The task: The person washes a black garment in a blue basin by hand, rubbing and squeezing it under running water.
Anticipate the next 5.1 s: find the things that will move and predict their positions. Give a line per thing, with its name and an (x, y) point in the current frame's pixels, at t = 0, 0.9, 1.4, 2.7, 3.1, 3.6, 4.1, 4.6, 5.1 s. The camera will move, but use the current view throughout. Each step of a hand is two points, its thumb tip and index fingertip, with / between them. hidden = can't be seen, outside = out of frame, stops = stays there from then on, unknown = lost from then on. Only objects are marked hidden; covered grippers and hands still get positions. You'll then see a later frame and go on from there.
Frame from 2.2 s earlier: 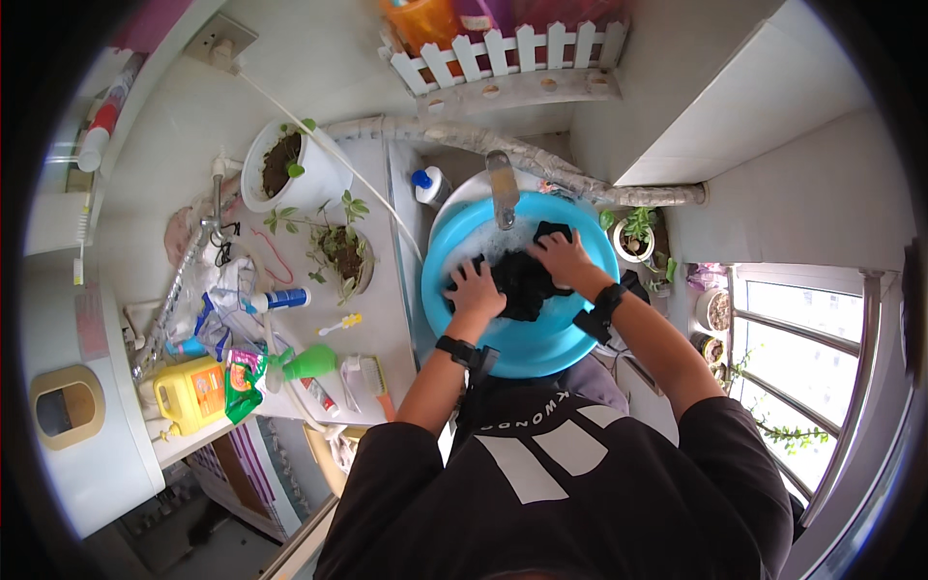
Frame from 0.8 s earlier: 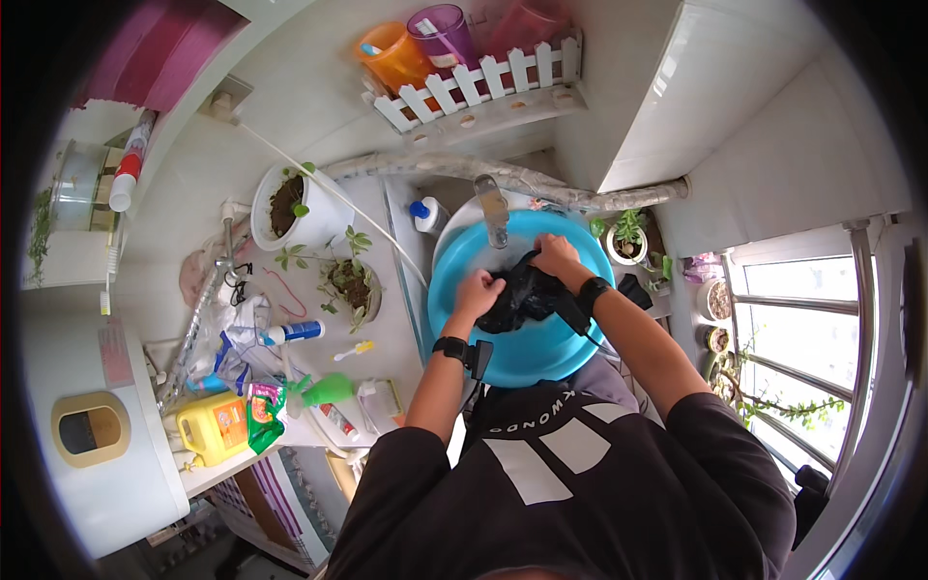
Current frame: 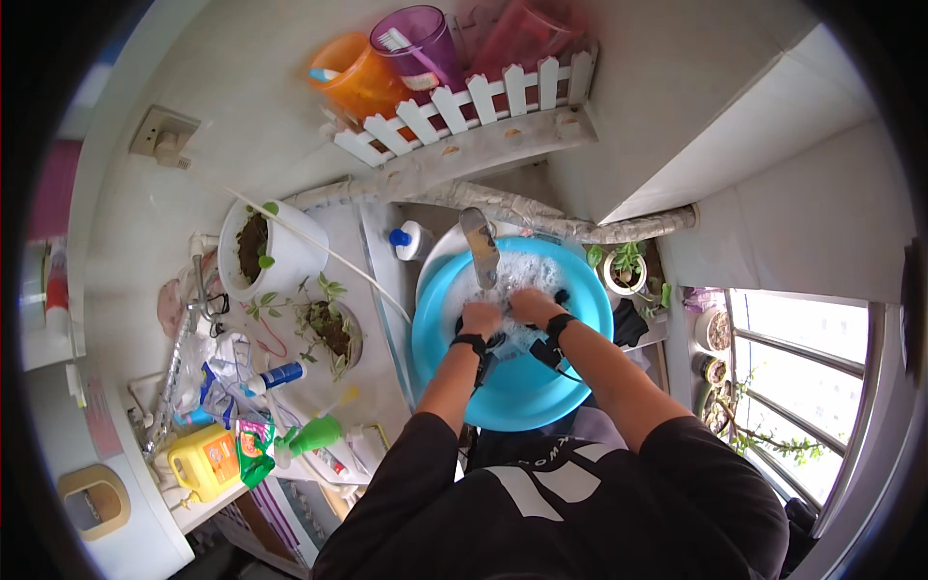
black garment: (508, 322) (501, 342) (496, 344) (541, 327) (512, 342) (504, 350) (512, 328) (517, 300) (513, 299)
blue plastic basin: (510, 333) (510, 333) (510, 333) (506, 336) (508, 332) (488, 353) (478, 372) (454, 379) (419, 384)
left hand: (493, 316)/(489, 315) (473, 303)/(487, 302) (482, 318)/(474, 307) (453, 374)/(421, 359) (462, 385)/(411, 372) (446, 396)/(419, 384) (447, 389)/(410, 379) (441, 387)/(403, 364) (439, 407)/(402, 386)
right hand: (513, 314)/(515, 309) (478, 303)/(500, 307) (522, 361)/(490, 297) (564, 336)/(547, 296) (550, 352)/(524, 330) (536, 351)/(504, 338) (543, 345)/(499, 319) (547, 318)/(502, 283) (540, 320)/(497, 278)

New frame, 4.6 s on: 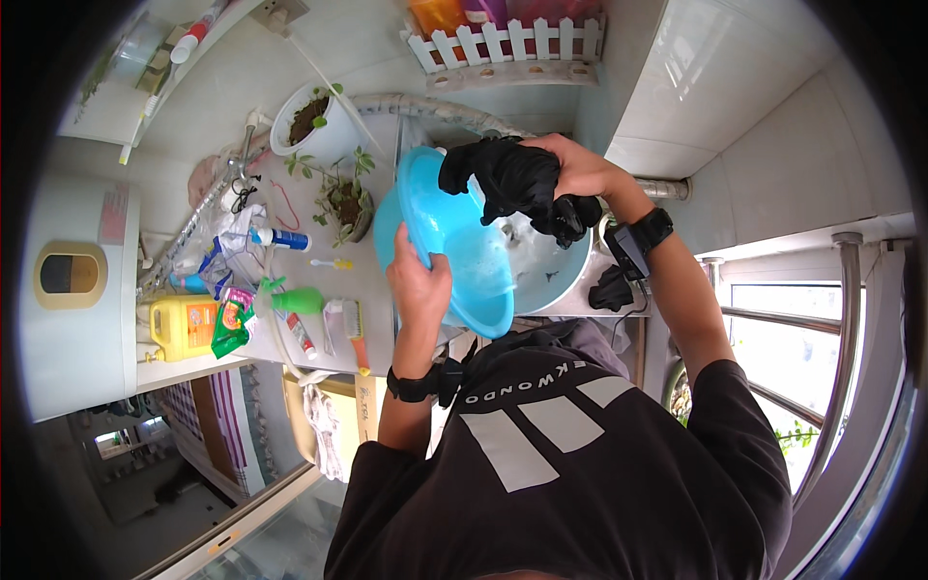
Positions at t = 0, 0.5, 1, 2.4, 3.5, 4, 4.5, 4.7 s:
black garment: (518, 181) (514, 179) (521, 179) (506, 259) (526, 259) (515, 274) (502, 262) (502, 268)
blue plastic basin: (447, 242) (418, 214) (425, 215) (496, 254) stops
left hand: (433, 252)/(407, 223) (427, 255)/(403, 219) (428, 264)/(406, 230) (440, 297)/(414, 280) (501, 251)/(490, 221) (516, 242)/(505, 236) (487, 275)/(473, 266) (490, 277)/(480, 269)
right hand: (539, 203)/(509, 166) (533, 201)/(506, 163) (538, 203)/(512, 162) (506, 165)/(499, 171) (523, 221)/(533, 215) (521, 263)/(519, 236) (490, 232)/(493, 229) (479, 220)/(489, 228)

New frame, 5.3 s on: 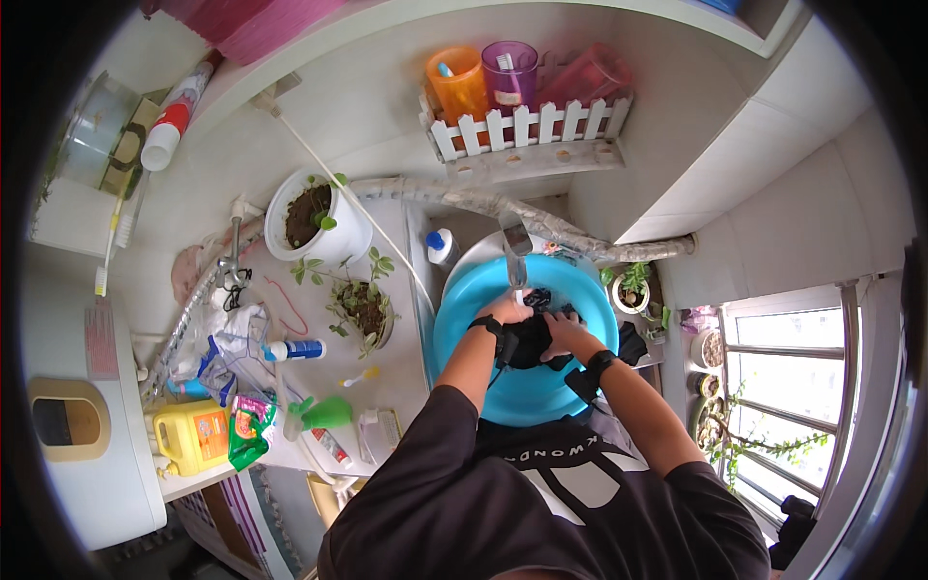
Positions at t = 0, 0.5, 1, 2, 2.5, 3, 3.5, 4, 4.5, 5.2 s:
black garment: (528, 336) (520, 337) (520, 332) (523, 327) (498, 332) (516, 329) (520, 342) (523, 359) (512, 343) (522, 340)
left hand: (528, 311)/(527, 291) (506, 333)/(485, 329) (519, 353)/(507, 318) (498, 312)/(510, 306) (508, 312)/(514, 315) (520, 351)/(502, 305) (499, 309)/(510, 317) (503, 313)/(508, 318) (509, 321)/(493, 297) (497, 319)/(489, 328)
right hand: (547, 358)/(548, 314) (545, 338)/(537, 310) (533, 347)/(527, 313) (541, 314)/(530, 299) (517, 304)/(520, 310) (524, 346)/(522, 310) (518, 313)/(515, 299) (513, 307)/(521, 318) (519, 327)/(526, 302) (548, 306)/(542, 286)

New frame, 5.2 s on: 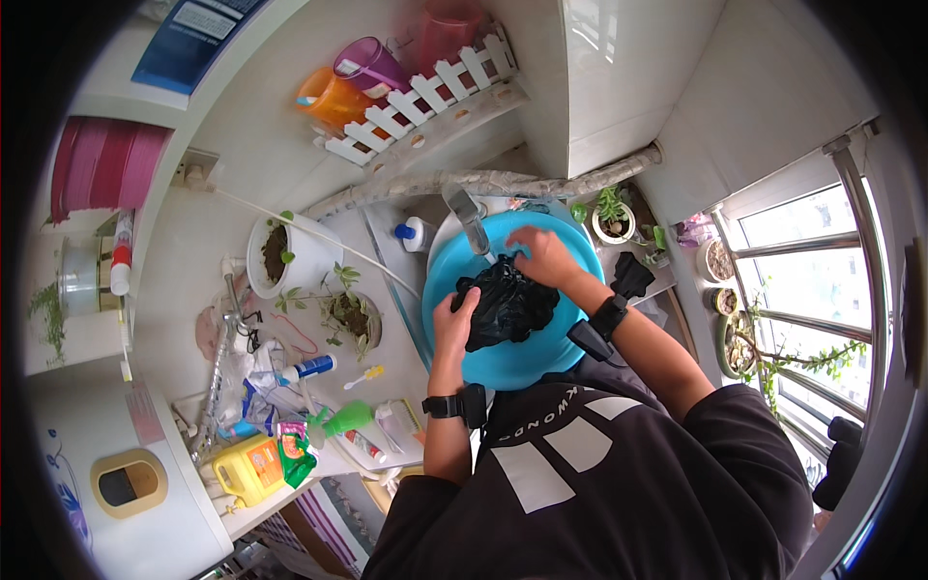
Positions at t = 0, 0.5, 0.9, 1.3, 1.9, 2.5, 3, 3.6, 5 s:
black garment: (506, 303) (520, 301) (521, 295) (502, 299) (509, 283) (514, 289) (499, 285) (494, 297) (525, 294)
left hand: (474, 290)/(474, 299) (517, 320)/(499, 294) (521, 323)/(500, 291) (472, 294)/(481, 280) (516, 312)/(489, 271) (520, 314)/(505, 276) (489, 291)/(486, 274) (469, 275)/(493, 263) (520, 302)/(506, 277)
right hand: (522, 262)/(511, 245) (498, 239)/(478, 225) (525, 258)/(503, 241) (543, 292)/(516, 268) (531, 302)/(511, 257) (532, 321)/(516, 274) (516, 276)/(507, 264) (479, 278)/(499, 272) (508, 287)/(497, 265)

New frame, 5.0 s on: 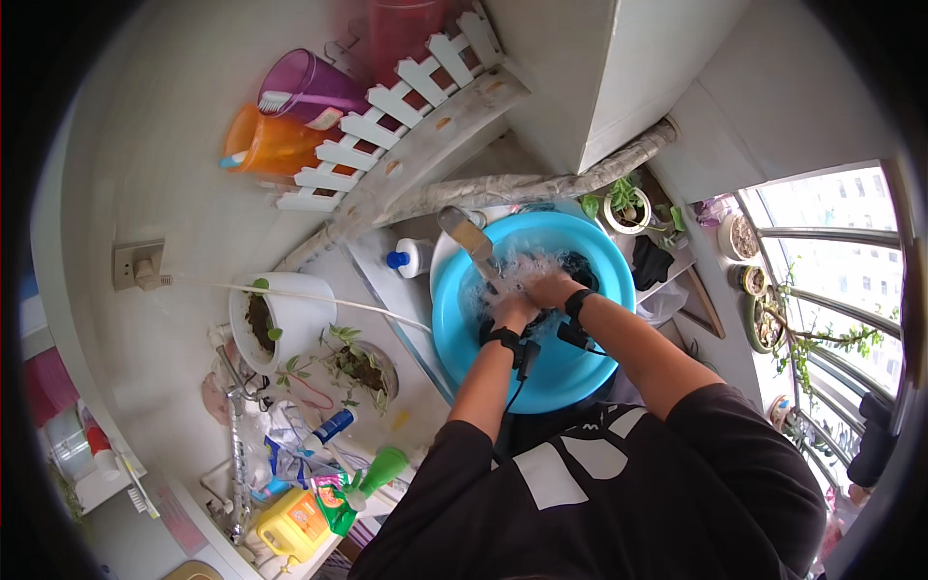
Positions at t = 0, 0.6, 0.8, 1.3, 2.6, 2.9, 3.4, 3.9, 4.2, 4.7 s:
black garment: (544, 294) (527, 289) (529, 292) (529, 298) (530, 297) (529, 285) (533, 310) (538, 301) stops
left hand: (540, 303)/(521, 277) (496, 268)/(511, 268) (487, 261)/(518, 258) (506, 289)/(500, 283) (517, 322)/(509, 281) (521, 299)/(502, 277) (474, 286)/(504, 283) (512, 298)/(512, 299) (533, 312)/(504, 292) (487, 298)/(508, 287)
right hand: (526, 291)/(510, 268) (537, 267)/(536, 257) (528, 267)/(537, 266) (516, 260)/(534, 264) (543, 315)/(524, 283) (535, 277)/(515, 260) (504, 303)/(507, 285) (540, 275)/(538, 257) (547, 300)/(518, 271) (524, 282)/(506, 284)

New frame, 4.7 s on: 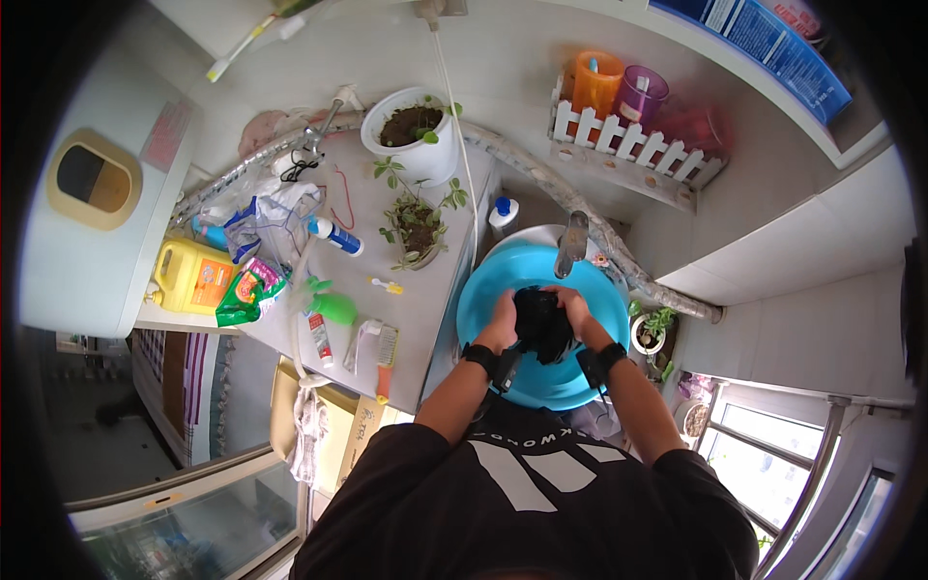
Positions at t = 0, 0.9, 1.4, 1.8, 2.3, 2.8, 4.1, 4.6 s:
black garment: (541, 322) (550, 330) (541, 324) (547, 315) (559, 305) (544, 317) (549, 312) (551, 323)
left hand: (512, 289)/(528, 298) (530, 338)/(521, 316) (526, 344)/(526, 319) (519, 334)/(510, 297) (522, 331)/(507, 294) (530, 337)/(523, 290) (543, 282)/(531, 279) (544, 289)/(536, 302)
right hand: (550, 303)/(536, 293) (556, 311)/(563, 297) (564, 315)/(558, 300) (588, 314)/(581, 285) (596, 306)/(589, 273) (550, 342)/(563, 291) (561, 287)/(557, 283) (552, 289)/(561, 296)

